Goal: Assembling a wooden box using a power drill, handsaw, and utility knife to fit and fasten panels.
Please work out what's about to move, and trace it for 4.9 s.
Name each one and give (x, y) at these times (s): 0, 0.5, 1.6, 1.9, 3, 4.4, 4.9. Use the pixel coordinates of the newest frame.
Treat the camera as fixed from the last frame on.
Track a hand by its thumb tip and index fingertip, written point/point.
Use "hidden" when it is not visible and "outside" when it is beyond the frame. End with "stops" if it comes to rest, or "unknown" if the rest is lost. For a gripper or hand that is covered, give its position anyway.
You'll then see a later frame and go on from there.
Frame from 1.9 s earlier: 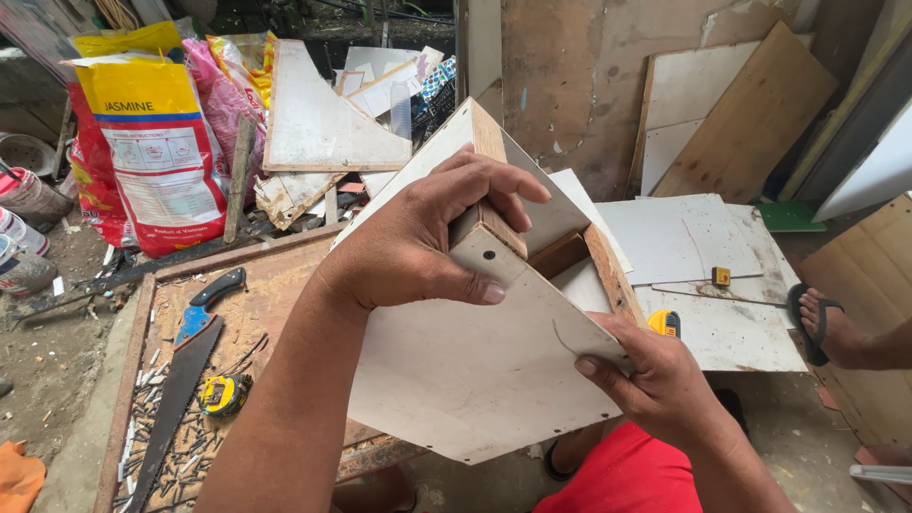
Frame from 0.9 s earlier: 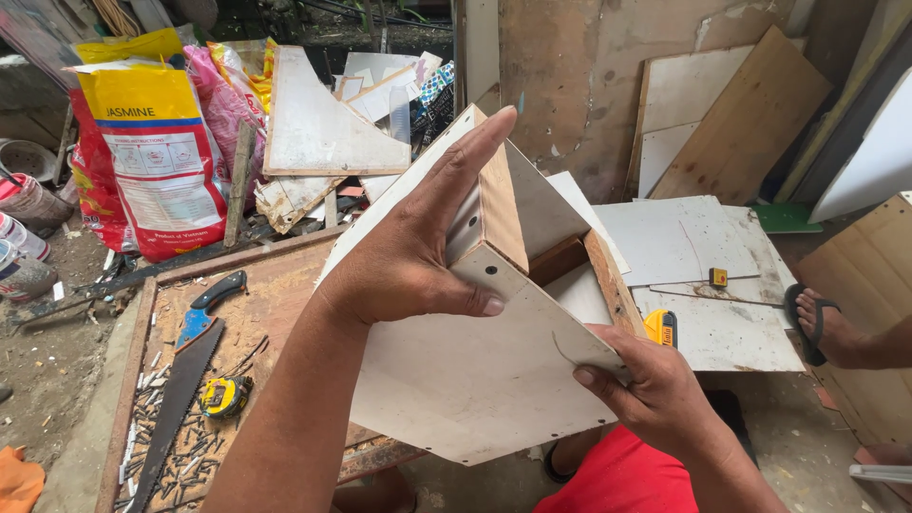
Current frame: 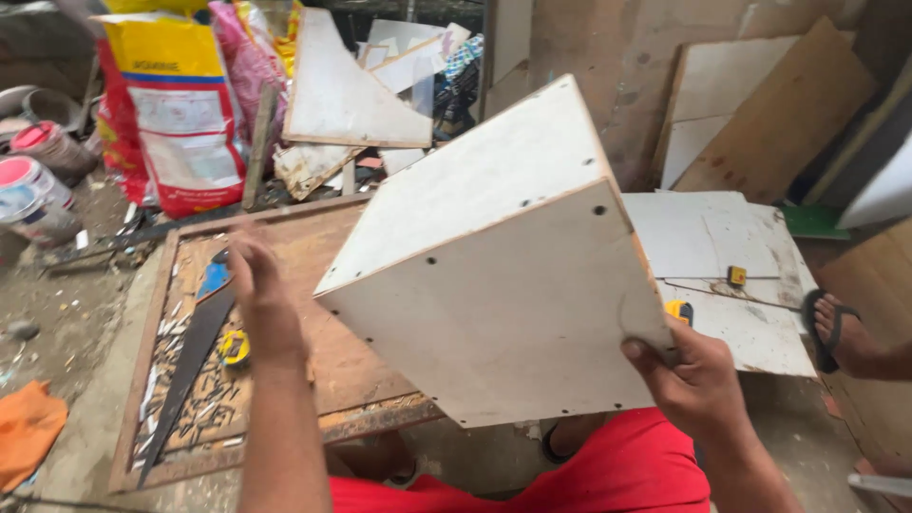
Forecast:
white wooden box: (492, 271) (395, 285) (382, 279) (382, 279) (382, 279) (365, 284) (354, 278)
handsaw with blue and black handle: (200, 339) (200, 339) (209, 314) (200, 321) (613, 302) (544, 353) (536, 249)
left hand: (284, 254)/(258, 204) (219, 333)/(275, 296) (164, 399)/(158, 395) (160, 393)/(161, 400) (481, 184)/(451, 221) (502, 317)/(480, 224) (353, 414)/(263, 415)
right hand: (630, 345)/(642, 359) (525, 385)/(542, 367) (557, 407)/(555, 367) (584, 438)/(581, 406) (678, 409)/(677, 352) (591, 508)/(597, 446) (519, 348)/(541, 307)

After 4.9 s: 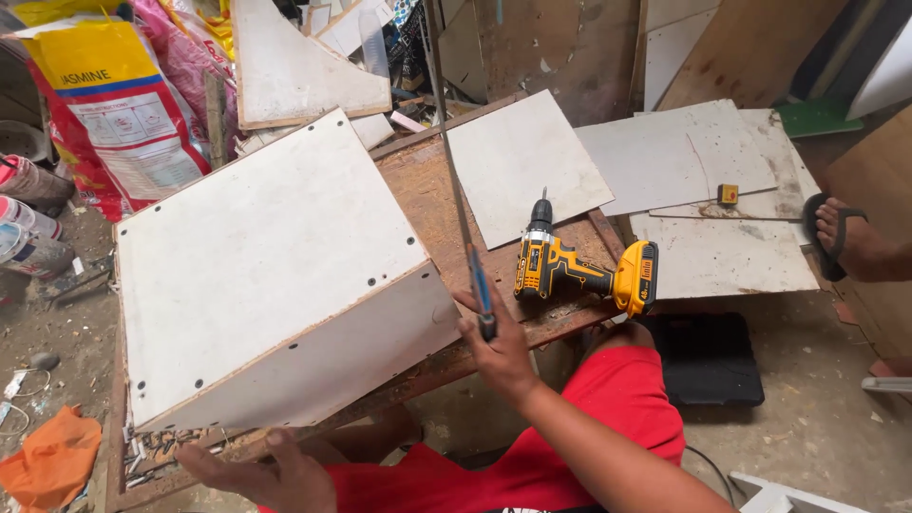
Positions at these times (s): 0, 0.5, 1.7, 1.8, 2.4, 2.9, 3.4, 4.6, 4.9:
white wooden box: (278, 278) (245, 284) (328, 244) (315, 259) (297, 301) (306, 262) (312, 231) (349, 280) (344, 287)
handsaw with blue and black handle: (462, 214) (355, 176) (477, 156) (474, 131) (407, 113) (500, 271) (483, 258) (491, 282) (484, 273)
left hand: (272, 426)/(180, 442) (150, 363)/(168, 426) (206, 347)/(243, 334) (171, 328)/(222, 338) (208, 259)/(148, 311) (242, 182)/(151, 167) (475, 297)/(474, 250) (506, 256)/(520, 187) (459, 142)/(417, 134)
right hand: (463, 322)/(484, 273) (351, 237)/(356, 234) (445, 278)/(492, 216) (432, 243)/(487, 179) (427, 194)/(415, 172) (518, 330)/(526, 287) (507, 338)/(510, 297) (515, 361)/(510, 316) (516, 358)/(516, 310)

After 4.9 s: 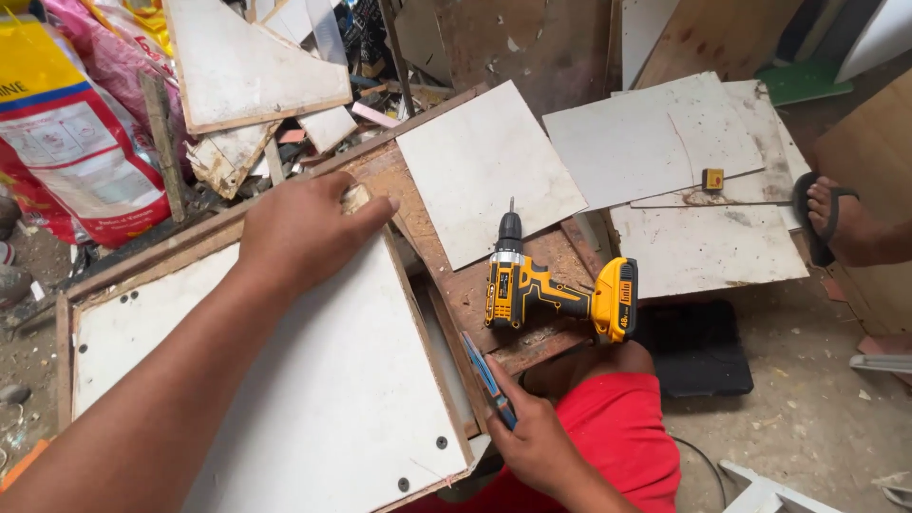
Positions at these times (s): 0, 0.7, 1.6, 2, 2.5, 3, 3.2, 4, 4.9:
white wooden box: (278, 370) (266, 399) (254, 394) (256, 388) (257, 391) (259, 389) (257, 391) (258, 395) (259, 403)
handsaw with blue and black handle: (450, 313) (424, 294) (429, 319) (431, 320) (438, 323) (433, 303) (434, 307) (447, 305) (475, 339)
left hand: (399, 191)/(355, 173) (362, 216)/(345, 204) (346, 225)/(330, 223) (346, 224)/(323, 243) (348, 225)/(329, 232) (349, 223)/(331, 210) (352, 224)/(332, 209) (377, 255)/(361, 251) (372, 248)/(359, 240)
right hand: (489, 409)/(488, 352) (460, 400)/(456, 338) (475, 420)/(465, 360) (479, 420)/(465, 357) (486, 418)/(477, 366) (476, 394)/(478, 352) (481, 397)/(483, 355) (488, 402)/(489, 359) (515, 433)/(515, 432)

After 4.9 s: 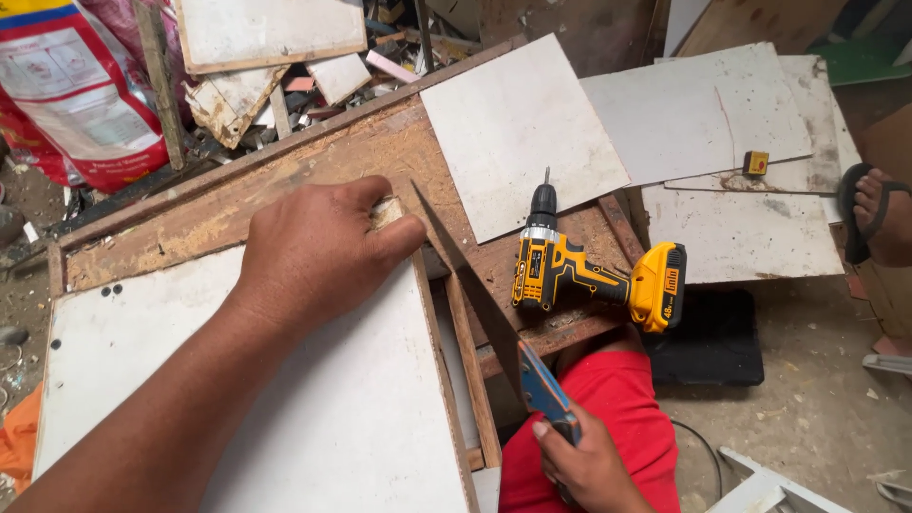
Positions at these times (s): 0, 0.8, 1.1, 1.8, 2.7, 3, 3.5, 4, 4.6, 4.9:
handsaw with blue and black handle: (496, 325) (503, 344) (504, 344) (513, 351) (508, 361) (495, 324) (509, 342) (500, 349) (473, 295) (482, 311)
left hand: (406, 225)/(386, 213) (409, 224)/(381, 240) (412, 226)/(386, 227) (413, 227)/(379, 236) (409, 226)/(382, 234) (419, 219)/(394, 196) (413, 217)/(386, 191) (404, 219)/(380, 219) (405, 221)/(384, 221) (403, 221)/(384, 209)
right hand: (534, 426)/(534, 424) (556, 465)/(548, 434) (548, 457)/(546, 419) (564, 452)/(580, 459) (558, 464)/(562, 415) (536, 413)/(547, 416) (560, 442)/(567, 447) (554, 463)/(550, 413) (518, 401)/(514, 356) (523, 404)/(509, 367)

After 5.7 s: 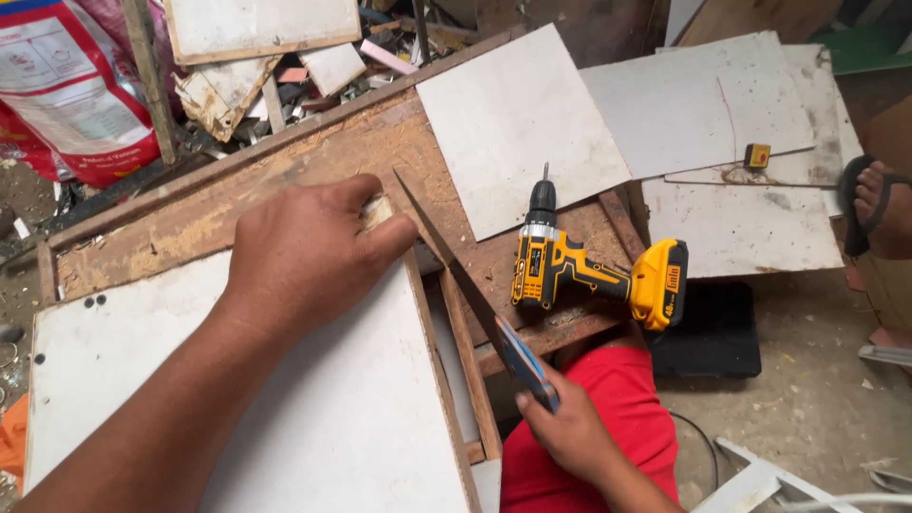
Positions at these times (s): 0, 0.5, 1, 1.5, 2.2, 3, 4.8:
white wooden box: (256, 399) (258, 424) (236, 448) (54, 317) (227, 335) (265, 299) outside
handsaw with blue and black handle: (475, 299) (491, 273) (396, 200) (320, 45) (481, 216) (382, 195) (464, 267)
left hand: (401, 217)/(379, 198) (117, 164)/(135, 159) (23, 313)/(94, 307) outside (122, 285)/(76, 224) (309, 80)/(315, 98) (402, 495)/(379, 444)
right hand: (517, 394)/(506, 371) (516, 373)/(488, 359) (415, 307)/(410, 290) (401, 236)/(390, 200) (511, 348)/(516, 285) (462, 331)/(447, 256) (550, 412)/(519, 403)

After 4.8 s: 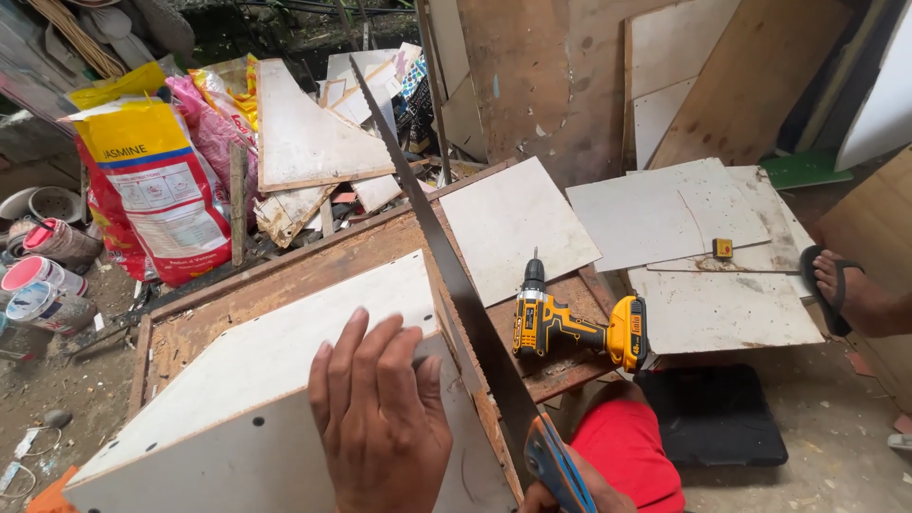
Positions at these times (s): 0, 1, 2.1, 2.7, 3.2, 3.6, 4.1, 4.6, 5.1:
white wooden box: (299, 413) (311, 439) (321, 381) (329, 377) (330, 358) (325, 376) (331, 374) stops
handsaw with blue and black handle: (477, 325) (393, 294) (411, 269) (455, 286) (457, 308) (451, 293) (454, 310) (426, 251) (453, 297)
left hand: (431, 360)/(419, 341) (421, 337)/(410, 298) (400, 262)/(388, 244) (406, 230)/(390, 211) (394, 208)/(388, 204) (400, 218)/(390, 215) (402, 223)/(390, 220) (401, 228)/(388, 216) (408, 229)/(391, 213)
right hand: (554, 449)/(528, 449) (531, 479)/(501, 407) (509, 425)/(493, 370) (527, 432)/(524, 363) (531, 447)/(515, 390) (528, 431)/(512, 381) (534, 437)/(519, 390) (518, 398)/(503, 352) (547, 440)/(532, 396)

